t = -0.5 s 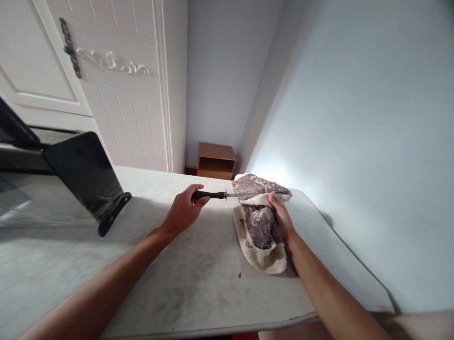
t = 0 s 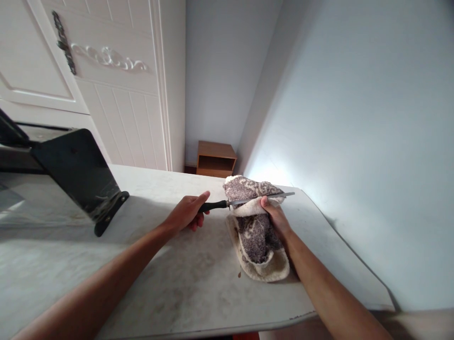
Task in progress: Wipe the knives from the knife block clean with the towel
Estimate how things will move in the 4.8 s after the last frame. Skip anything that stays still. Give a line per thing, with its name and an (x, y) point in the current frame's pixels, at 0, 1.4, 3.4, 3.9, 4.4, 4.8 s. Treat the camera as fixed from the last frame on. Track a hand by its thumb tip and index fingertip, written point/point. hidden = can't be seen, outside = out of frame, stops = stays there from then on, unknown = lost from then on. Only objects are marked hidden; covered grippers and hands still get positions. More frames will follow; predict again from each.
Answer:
honing steel with black handle: (240, 201) (206, 193) hidden hidden hidden hidden
brown and cream patterned towel: (255, 228) (255, 235) hidden hidden (176, 232) (178, 239)
left hand: (211, 192)/(208, 214) (167, 166)/(168, 182) unknown
right hand: (263, 196)/(256, 196) (250, 201)/(246, 204) unknown

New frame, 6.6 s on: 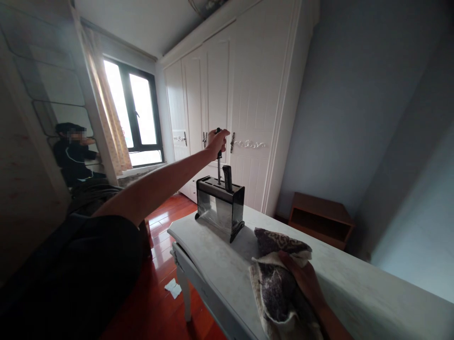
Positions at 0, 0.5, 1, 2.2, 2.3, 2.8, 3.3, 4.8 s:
honing steel with black handle: (219, 163) (220, 180) stops
brown and cream patterned towel: (282, 284) (281, 285) (281, 284) (282, 286) (282, 285) (283, 287) (285, 290) (294, 292)
left hand: (230, 134)/(223, 136) (230, 154)/(225, 157) (229, 161)/(223, 165) unknown
right hand: (281, 252)/(279, 251) (281, 251)/(280, 251) (282, 251)/(281, 250) (281, 251)/(280, 252) (282, 251)/(281, 252) (281, 251)/(281, 252) (283, 254)/(282, 254) (294, 251)/(289, 248)

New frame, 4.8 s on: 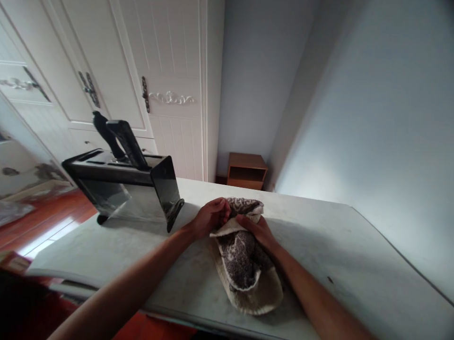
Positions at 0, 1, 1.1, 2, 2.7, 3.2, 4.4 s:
left hand: (227, 201)/(227, 210) (223, 200)/(221, 206) (226, 202)/(224, 208) (233, 204)/(239, 212) (235, 204)/(243, 212) (237, 206)/(244, 213) (240, 209)/(247, 215)
right hand: (239, 216)/(233, 213) (243, 212)/(239, 209) (250, 206)/(247, 205) (235, 219)/(236, 209) (238, 216)/(238, 209) (238, 214)/(238, 209) (241, 211)/(241, 217)

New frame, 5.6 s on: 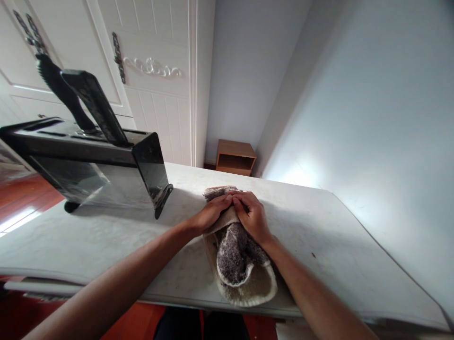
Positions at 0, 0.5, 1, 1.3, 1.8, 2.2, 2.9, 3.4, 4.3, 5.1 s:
right hand: (235, 200)/(227, 197) (234, 200)/(230, 198) (235, 200)/(229, 199) (235, 200)/(230, 198) (234, 201)/(233, 204) (235, 202)/(234, 206) (235, 202)/(234, 204) (233, 204)/(232, 204) stops

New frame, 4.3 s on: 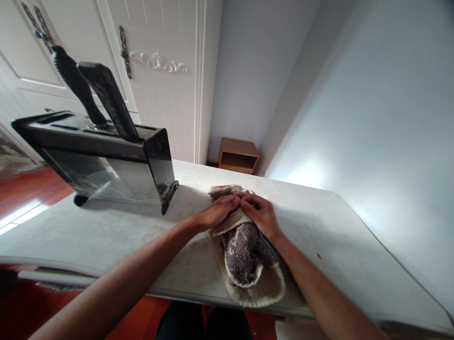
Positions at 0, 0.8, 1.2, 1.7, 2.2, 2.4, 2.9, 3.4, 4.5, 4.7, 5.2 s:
brown and cream patterned towel: (245, 247) (246, 249) (240, 236) (239, 231) (240, 234) (240, 234) (241, 239) (245, 245) (245, 249) (248, 251) (244, 249)
left hand: (243, 199)/(250, 202) (242, 200)/(249, 203) (239, 201)/(248, 205) (239, 201)/(248, 203) (240, 201)/(249, 200) (240, 200)/(248, 200) (241, 201)/(248, 200) (239, 203)/(245, 202) (241, 205)/(244, 207) (236, 208)/(231, 213) (133, 146)/(119, 158)

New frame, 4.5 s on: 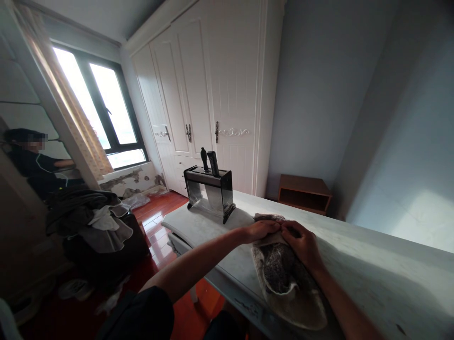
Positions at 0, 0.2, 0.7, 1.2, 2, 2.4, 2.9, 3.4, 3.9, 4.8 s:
cleaver with black handle: (216, 176) (216, 176) (216, 176) (215, 176) (216, 177) (209, 164) (197, 138) (193, 153) (235, 194) (277, 214)
left hand: (281, 227)/(285, 231) (274, 226)/(270, 230) (220, 177)/(214, 182) (215, 164)/(206, 157) (222, 163)/(213, 159) (217, 145)/(208, 141) (197, 106)/(190, 103) (205, 118)/(199, 110) (251, 170)/(242, 159) (263, 207)/(255, 199)
right hand: (281, 228)/(281, 226) (283, 226)/(283, 226) (282, 226)/(282, 227) (282, 226)/(282, 227) (282, 226)/(281, 227) (282, 225)/(281, 227) (281, 226)/(281, 227) (283, 227)/(282, 228) (286, 229)/(288, 229) (292, 228)/(294, 236)

